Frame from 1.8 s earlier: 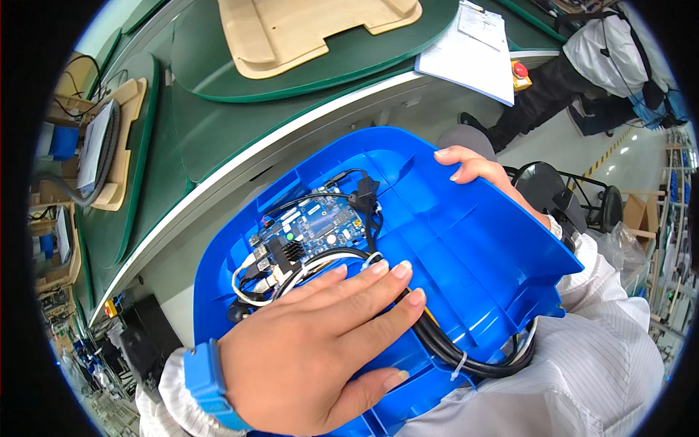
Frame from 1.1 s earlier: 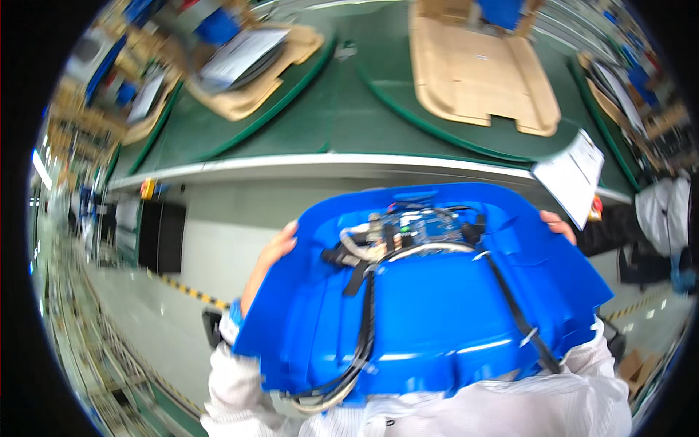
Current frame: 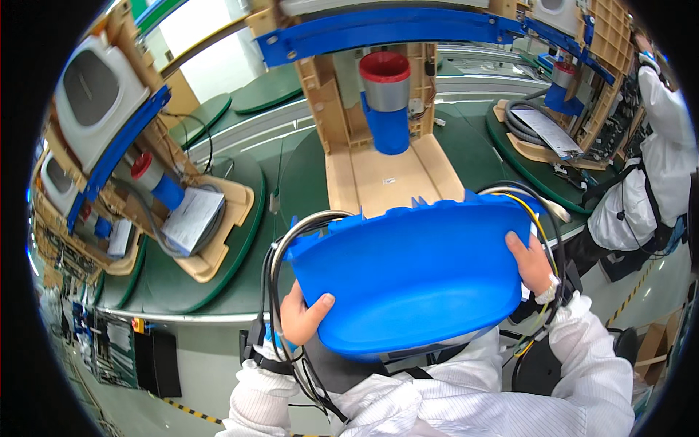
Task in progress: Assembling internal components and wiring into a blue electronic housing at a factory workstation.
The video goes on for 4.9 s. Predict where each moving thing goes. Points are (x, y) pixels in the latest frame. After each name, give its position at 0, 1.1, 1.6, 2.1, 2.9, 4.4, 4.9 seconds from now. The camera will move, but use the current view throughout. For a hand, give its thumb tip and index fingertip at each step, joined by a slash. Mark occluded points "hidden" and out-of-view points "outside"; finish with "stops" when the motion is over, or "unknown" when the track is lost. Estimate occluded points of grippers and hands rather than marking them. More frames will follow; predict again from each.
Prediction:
blue plastic housing with screen: (410, 279) (404, 248) (386, 247) (401, 221) (390, 235) (408, 244) (403, 244)
black cable bundle with white connectors: (549, 224) (487, 203) (451, 231) (437, 228) (460, 220) (465, 147) (394, 172)
white network cable: hidden (460, 162) (446, 182) (442, 178) hidden hidden (451, 186)
yellow-green ground wire: (543, 246) (472, 253) (417, 284) (430, 304) (381, 238) (441, 268) (440, 266)
left hand: (331, 299)/(321, 272) (330, 246)/(324, 256) (274, 228)/(277, 238) (459, 246)/(466, 236) (451, 286)/(448, 280) (465, 130)/(479, 117) (403, 137)/(396, 138)
right hand: (510, 234)/(506, 222) (454, 194)/(455, 192) (446, 210)/(451, 189) (435, 210)/(442, 191) (436, 211)/(444, 192) stops

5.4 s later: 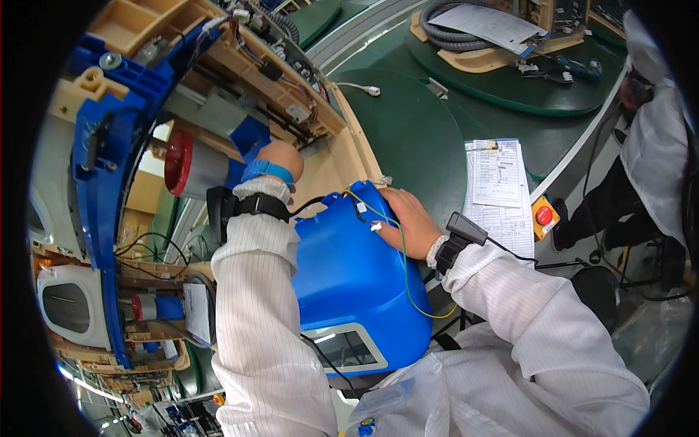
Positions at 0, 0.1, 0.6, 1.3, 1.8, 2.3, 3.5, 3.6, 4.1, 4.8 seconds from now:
blue plastic housing with screen: (352, 279) (355, 283) (358, 280) (369, 286) (371, 286) (366, 285) (386, 292) (389, 290) (386, 287) (372, 293)
black cable bundle with white connectors: (308, 204) (309, 207) (321, 200) (316, 151) (333, 193) (314, 151) (321, 152) hidden hidden hidden
short black cable with white connector: (363, 214) (364, 217) (368, 213) (365, 215) (364, 216) (362, 219) (365, 225) (365, 223) (361, 223) (353, 231)
left hand: (290, 160)/(290, 173) (293, 164)/(297, 173) (306, 177)/(304, 174) (309, 166)/(305, 162) (307, 174)/(303, 170) (306, 163)/(302, 161) (319, 157)/(309, 156) (323, 159)/(316, 151) (321, 153)/(316, 146) (319, 147)/(314, 148)
right hand: (378, 225)/(380, 190) (379, 227)/(382, 192) (384, 224)/(382, 189) (381, 227)/(379, 191) (379, 227)/(377, 191) (378, 229)/(375, 192) (382, 233)/(380, 194) (381, 233)/(379, 195) (375, 232)/(376, 194) (370, 239)/(375, 200)

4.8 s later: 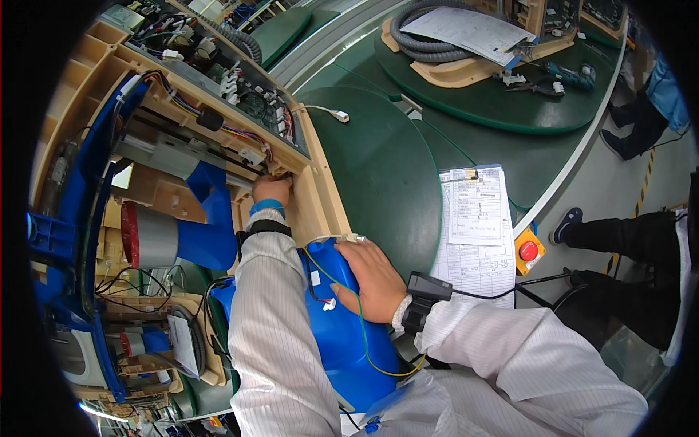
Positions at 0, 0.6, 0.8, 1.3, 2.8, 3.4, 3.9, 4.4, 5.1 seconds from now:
blue plastic housing with screen: (344, 339) (319, 354) (316, 349) (318, 314) stops
black cable bundle with white connectors: hidden hidden hidden (284, 274) (275, 210) (271, 214) (276, 214) (279, 213) (304, 172)
short black cable with white connector: (315, 287) (290, 323) (289, 317) stops
white network cable: (348, 238) (332, 274) (329, 269) (334, 266) stops
yellow-green ground wire: (365, 339) (326, 371) (323, 367) (327, 317) stops
left hand: (287, 174)/(283, 174) (288, 189)/(285, 182) (288, 190)/(284, 183) (283, 196)/(275, 181) (257, 185)/(258, 194) (250, 190)/(257, 196) (260, 189)/(272, 192) (259, 196)/(266, 197) (258, 200)/(261, 204)
right hand: (338, 286)/(341, 245) (311, 315)/(324, 273) (309, 315)/(321, 272) (329, 136)/(321, 137) (315, 180)/(306, 174) (314, 179)/(308, 170) (315, 167)/(309, 164) (318, 170)/(311, 166) (311, 157)/(315, 157)

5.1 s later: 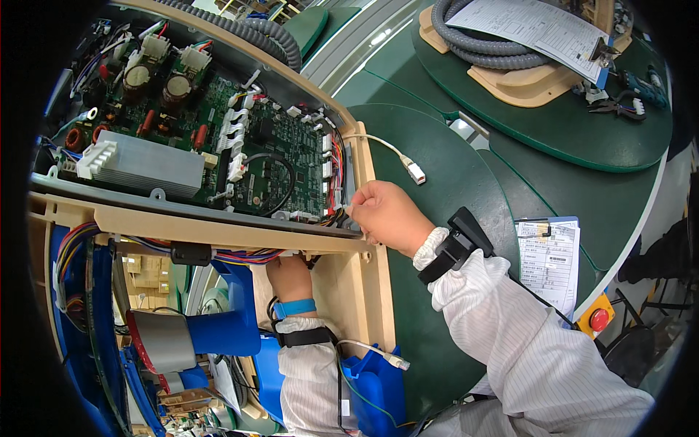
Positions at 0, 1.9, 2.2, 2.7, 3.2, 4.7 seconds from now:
black cable bundle with white connectors: (343, 219) (357, 200) (359, 196) (360, 196) (358, 188) (369, 178)
left hand: (292, 248)/(296, 251) (288, 250)/(295, 253) (273, 249)/(292, 250) (289, 241)/(295, 246) (325, 215)/(326, 217) (300, 243)/(302, 237)
right hand: (350, 211)/(356, 208) (348, 199)/(354, 204) (350, 197)/(354, 197) (344, 207)/(358, 214) (339, 205)/(353, 205) (352, 193)/(357, 199)

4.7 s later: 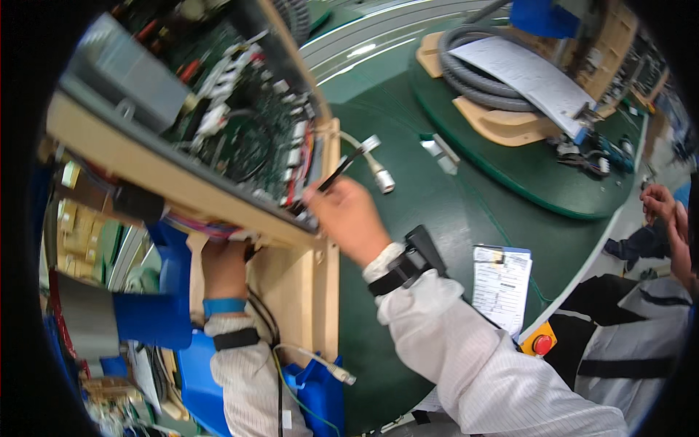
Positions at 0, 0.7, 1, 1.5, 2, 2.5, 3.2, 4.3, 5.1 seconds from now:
blue plastic housing with screen: (306, 399) hidden hidden hidden hidden hidden hidden outside outside
black cable bundle with white connectors: (331, 178) (322, 166) (332, 158) (314, 153) (270, 288) stops
white network cable: (334, 369) hidden hidden hidden hidden hidden hidden (333, 344) (332, 342)
left hand: (238, 238)/(240, 232) (236, 236)/(225, 227) (232, 230)/(230, 227) (226, 233)/(232, 229) (263, 207)/(268, 205) (250, 209)/(251, 202) (251, 224)/(249, 212) (344, 424)/(288, 368) (334, 427)/(285, 373)
right hand: (306, 192)/(309, 200) (301, 174)/(305, 169) (309, 171)/(316, 174) (281, 181)/(282, 190) (329, 240)/(338, 225) (291, 355)/(300, 305) (303, 349)/(310, 310) (306, 356)/(329, 312) (339, 335)/(333, 318)

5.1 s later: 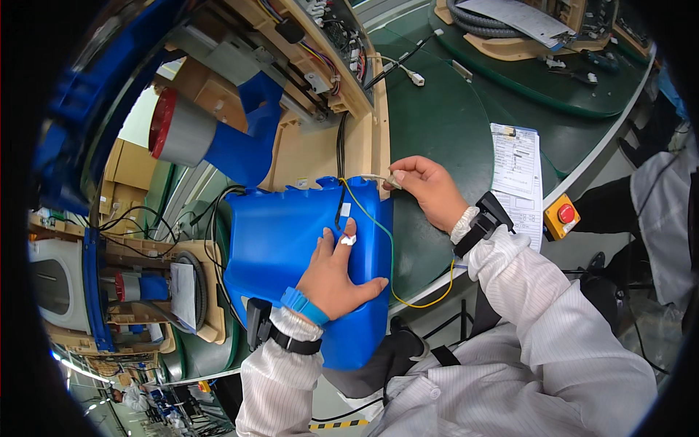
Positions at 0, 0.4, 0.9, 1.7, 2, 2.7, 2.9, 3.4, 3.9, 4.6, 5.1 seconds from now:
blue plastic housing with screen: (300, 257) (295, 247) (313, 226) (293, 230) (321, 256) (338, 261) (328, 256) (340, 252) (341, 251) (343, 249) (336, 250)
short black cable with white connector: (342, 214) (342, 214) (342, 214) (336, 201) (343, 220) (338, 196) (330, 172) (326, 135) (308, 145) (328, 143) (331, 167)
white network cable: (388, 180) (368, 166) (378, 183) stops
yellow-green ground wire: (391, 262) (391, 262) (391, 262) (403, 296) (383, 255) stops
left hand: (381, 283)/(342, 223) (381, 293)/(347, 226) (340, 261)/(336, 234) (379, 253)/(383, 243) (304, 258)/(317, 249) (329, 253)/(352, 235) (334, 173)/(340, 153) (336, 113)/(327, 94) (302, 104)/(308, 105) (328, 120)/(330, 114) (324, 126)/(317, 122)
right hand: (394, 172)/(389, 166) (377, 164)/(369, 151) (367, 213)/(363, 163) (358, 210)/(358, 161) (360, 207)/(362, 159) (361, 209)/(362, 161) (359, 207)/(359, 164) (360, 209)/(359, 178) (362, 207)/(360, 183) (362, 208)/(361, 186) (359, 201)/(363, 181)

